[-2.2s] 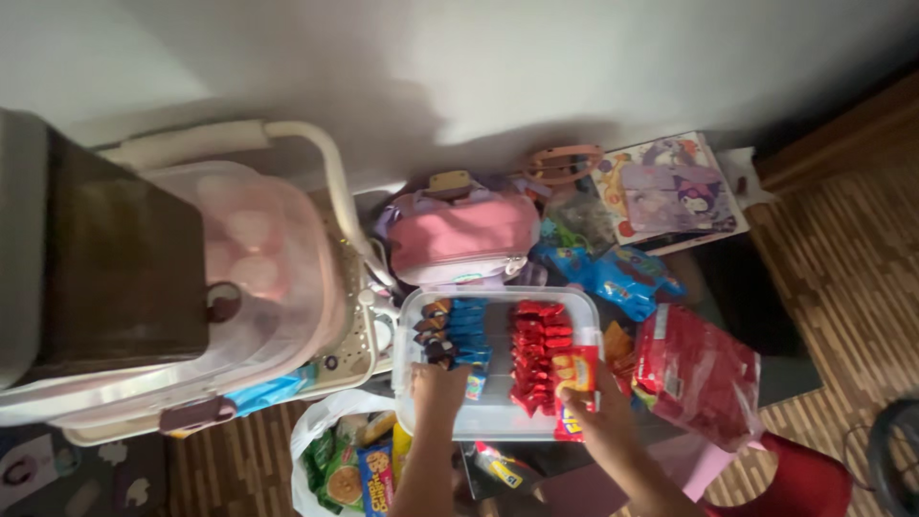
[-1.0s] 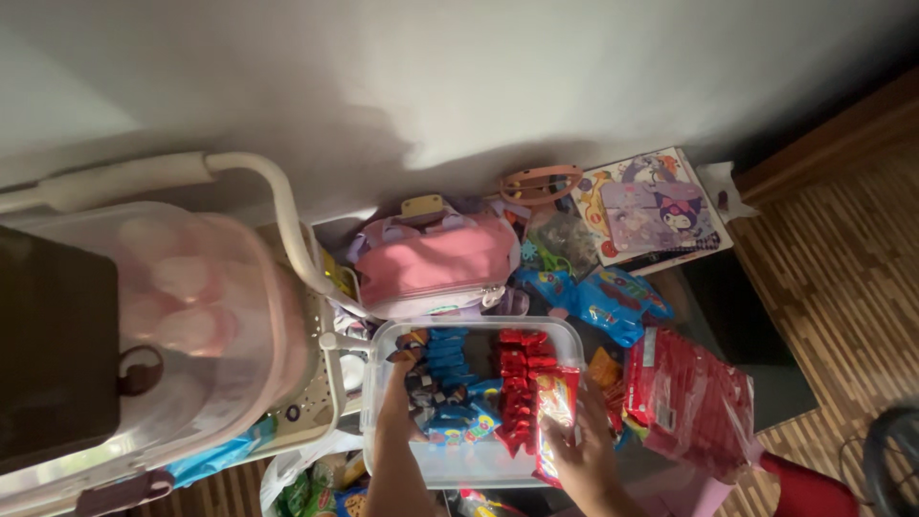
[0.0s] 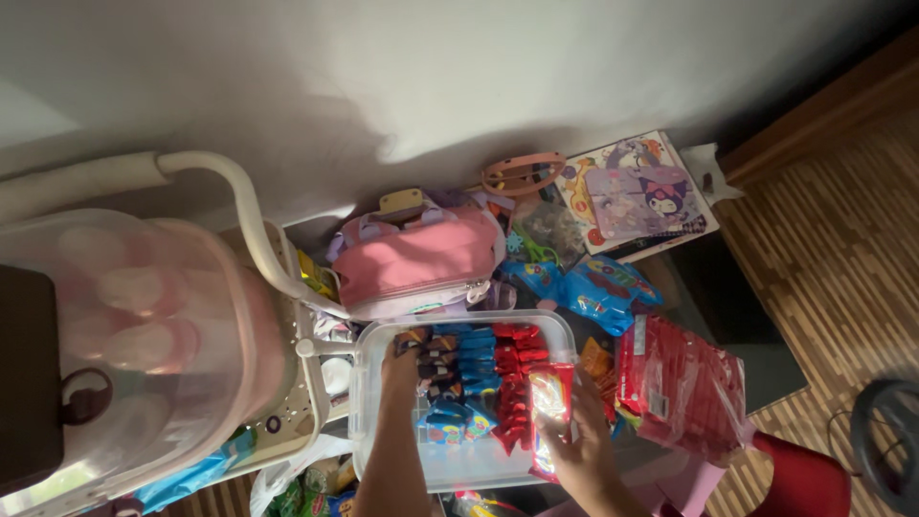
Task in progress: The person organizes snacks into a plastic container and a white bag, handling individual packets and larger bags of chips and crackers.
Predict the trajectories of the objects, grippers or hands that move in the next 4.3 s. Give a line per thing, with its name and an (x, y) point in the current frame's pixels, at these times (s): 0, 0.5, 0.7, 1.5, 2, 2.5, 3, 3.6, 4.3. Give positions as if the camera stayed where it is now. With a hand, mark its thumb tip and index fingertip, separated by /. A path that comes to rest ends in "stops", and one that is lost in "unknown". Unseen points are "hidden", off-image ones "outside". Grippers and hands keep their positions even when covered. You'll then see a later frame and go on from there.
red Fita cracker packet: (550, 414) (550, 413) (550, 412) (545, 410) (547, 405) (552, 406) (546, 406) (531, 394) (529, 369)
row of blue snack packets: (458, 379) (463, 383) (463, 381) (456, 389) (460, 386) (465, 391) (467, 395) (468, 391) (481, 387)
left hand: (417, 347)/(406, 334) (431, 345)/(441, 341) (423, 339)/(444, 339) (425, 446)/(420, 431) (415, 377)/(442, 398) (409, 350)/(444, 360) (483, 444)/(460, 431) (469, 423)/(461, 417) (475, 427)/(464, 414)
right hand: (538, 418)/(546, 384) (539, 418)/(546, 383) (539, 416)/(545, 383) (537, 410)/(539, 379) (536, 406)/(542, 373) (541, 410)/(547, 377) (534, 408)/(542, 377) (524, 402)/(535, 382) (530, 389)/(556, 351)

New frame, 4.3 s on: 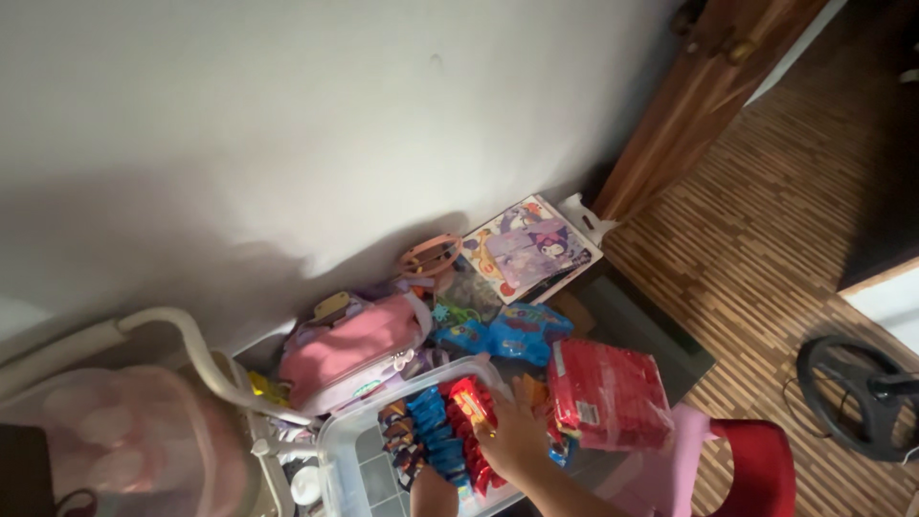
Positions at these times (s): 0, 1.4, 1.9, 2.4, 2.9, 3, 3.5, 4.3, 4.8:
red Fita cracker packet: (474, 411) (455, 443) (440, 451) (369, 464) (381, 436) (373, 435) (382, 425) (386, 450) (380, 421)
row of blue snack packets: (422, 437) (416, 457) stops
left hand: (459, 490)/(447, 481) (464, 465)/(467, 439) (447, 463)/(434, 444) (372, 466)/(368, 469) (384, 437)/(376, 444) (385, 431)/(378, 438) (376, 423)/(373, 422) (409, 466)/(391, 423) (373, 428)/(377, 410)
right hand: (479, 428)/(493, 387) (456, 442)/(459, 427) (462, 463)/(452, 459) (483, 495)/(490, 467) (492, 500)/(497, 468) (497, 491)/(505, 453) (497, 479)/(509, 425) (408, 442)/(406, 417) (469, 470)/(472, 458)

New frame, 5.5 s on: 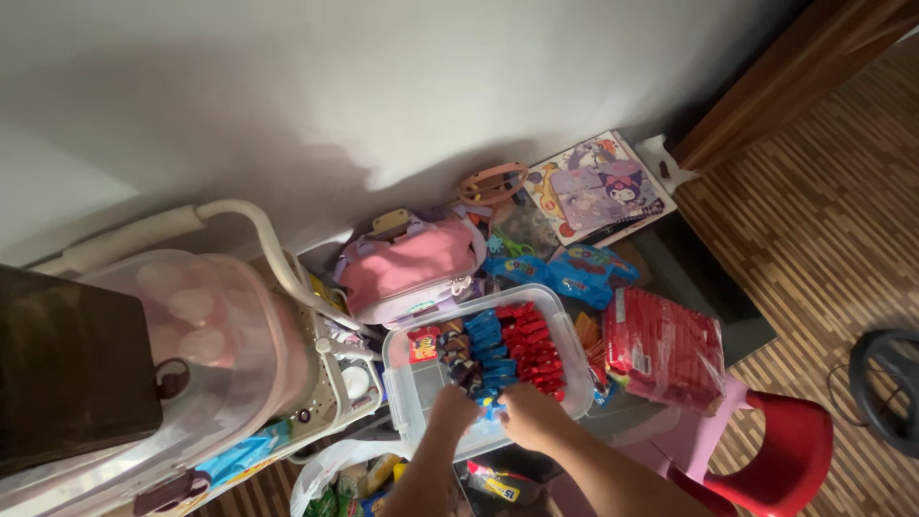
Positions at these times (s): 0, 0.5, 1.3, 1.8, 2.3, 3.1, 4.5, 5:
red cracker multipack bag: (663, 346) (663, 346) (663, 346) (663, 346) (663, 346) (653, 344) (668, 406) (619, 421)
left hand: (480, 407)/(469, 406) (471, 407)/(449, 403) (494, 408)/(489, 413) (484, 412)/(472, 411) (456, 393)/(454, 392) (441, 407)/(436, 404) (717, 469)/(739, 435) (601, 475)/(594, 409)
right hand: (502, 416)/(502, 408) (504, 418)/(502, 406) (510, 417)/(502, 410) (521, 417)/(507, 405) (518, 415)/(515, 408) (598, 375)/(609, 377) (771, 393)/(751, 389) (704, 391)/(688, 387)

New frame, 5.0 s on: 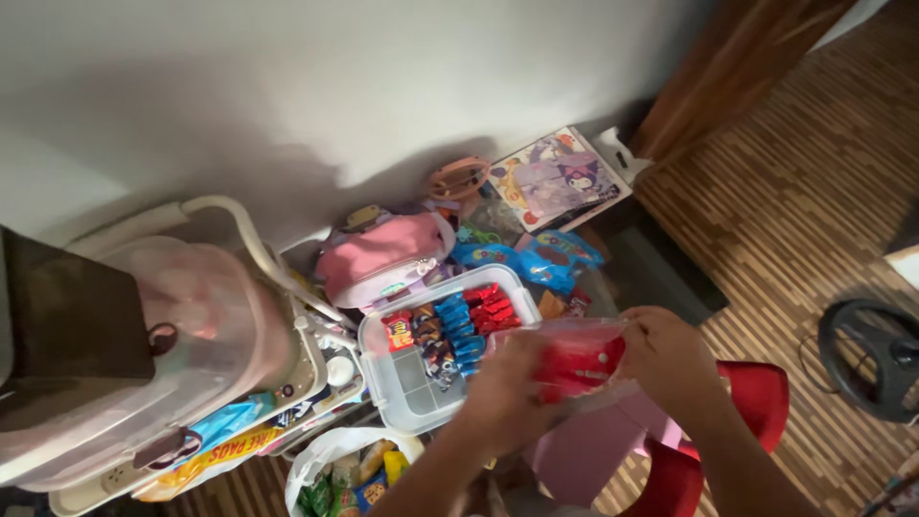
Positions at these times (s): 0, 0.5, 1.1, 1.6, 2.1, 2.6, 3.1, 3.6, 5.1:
red cracker multipack bag: (564, 359) (562, 339) (568, 348) (569, 346) (546, 340) (551, 341) (541, 341) (544, 338) (535, 338)
red Fita cracker packet: (557, 372) (395, 322) (401, 337) (407, 331) (400, 332) (400, 332) hidden hidden hidden
red Fita cracker packet: hidden hidden hidden hidden hidden (522, 344) (409, 325) (405, 331) (402, 337)
left hand: (551, 406)/(542, 351) (387, 333)/(390, 319) (422, 369)/(415, 373) (408, 334)/(398, 342) (549, 372)/(563, 366) (514, 362)/(523, 320) (372, 348)/(369, 331) (422, 356)/(422, 350) (567, 361)/(580, 324)
right hand: (633, 326)/(624, 328) (636, 324)/(629, 323) (652, 334)/(646, 331) (650, 333)/(641, 336) (612, 328)/(607, 327) (613, 316)/(609, 316) (613, 316)/(611, 315) (616, 317)/(611, 316) (586, 323)/(590, 337)

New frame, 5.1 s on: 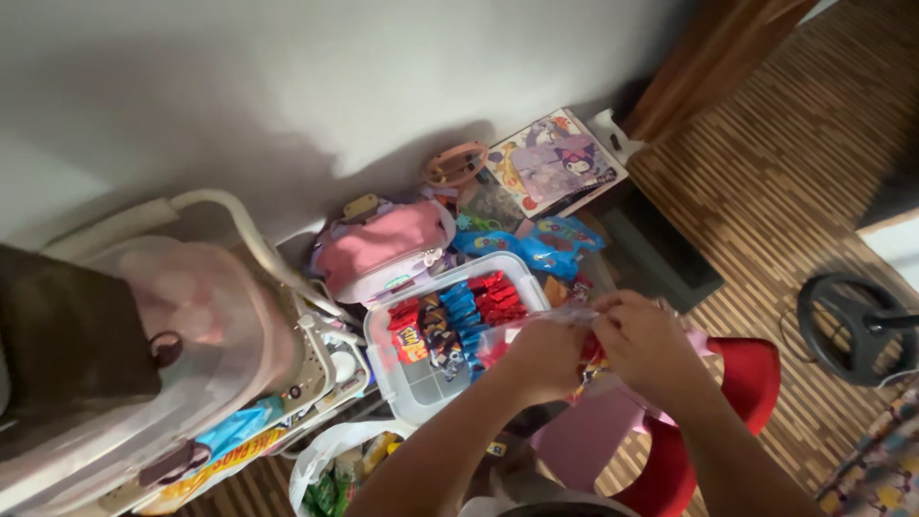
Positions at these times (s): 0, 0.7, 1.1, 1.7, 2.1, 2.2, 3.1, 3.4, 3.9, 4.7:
red Fita cracker packet: hidden (413, 329) (407, 331) (410, 340) (407, 346) (407, 346) hidden hidden hidden hidden
left hand: (583, 362)/(595, 324) (425, 367)/(416, 360) (420, 356)/(410, 357) (423, 337)/(412, 348) (501, 347)/(502, 336) (560, 368)/(575, 360) (397, 381)/(386, 371) (420, 358)/(404, 346) (440, 375)/(423, 366) (427, 339)/(411, 331)

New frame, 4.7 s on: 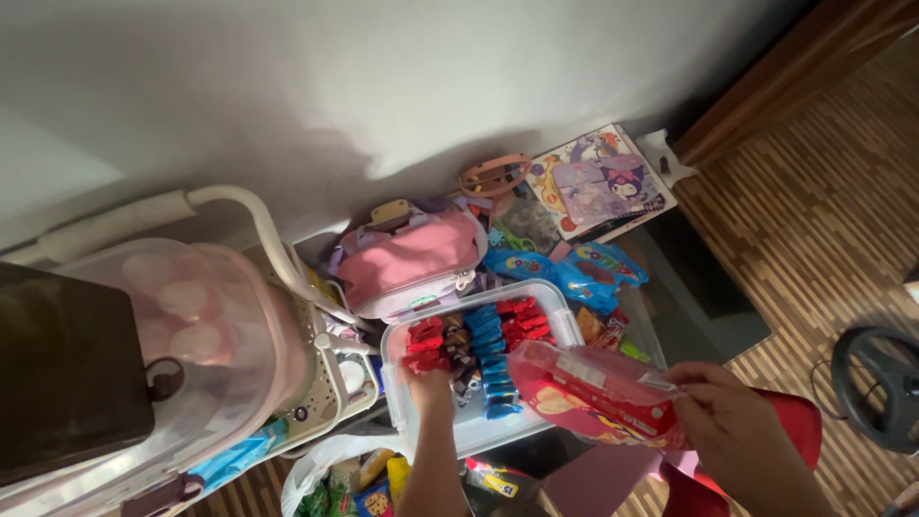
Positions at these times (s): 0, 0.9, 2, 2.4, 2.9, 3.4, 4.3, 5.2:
red Fita cracker packet: hidden hidden (450, 425) (434, 378) (444, 369) (438, 372) (436, 372) (432, 390)
left hand: (444, 364)/(427, 352) (430, 388)/(413, 374) (399, 391)/(425, 359) (413, 404)/(420, 401) (428, 379)/(430, 369) (419, 374)/(430, 366) (463, 376)/(402, 358) (564, 419)/(574, 404)

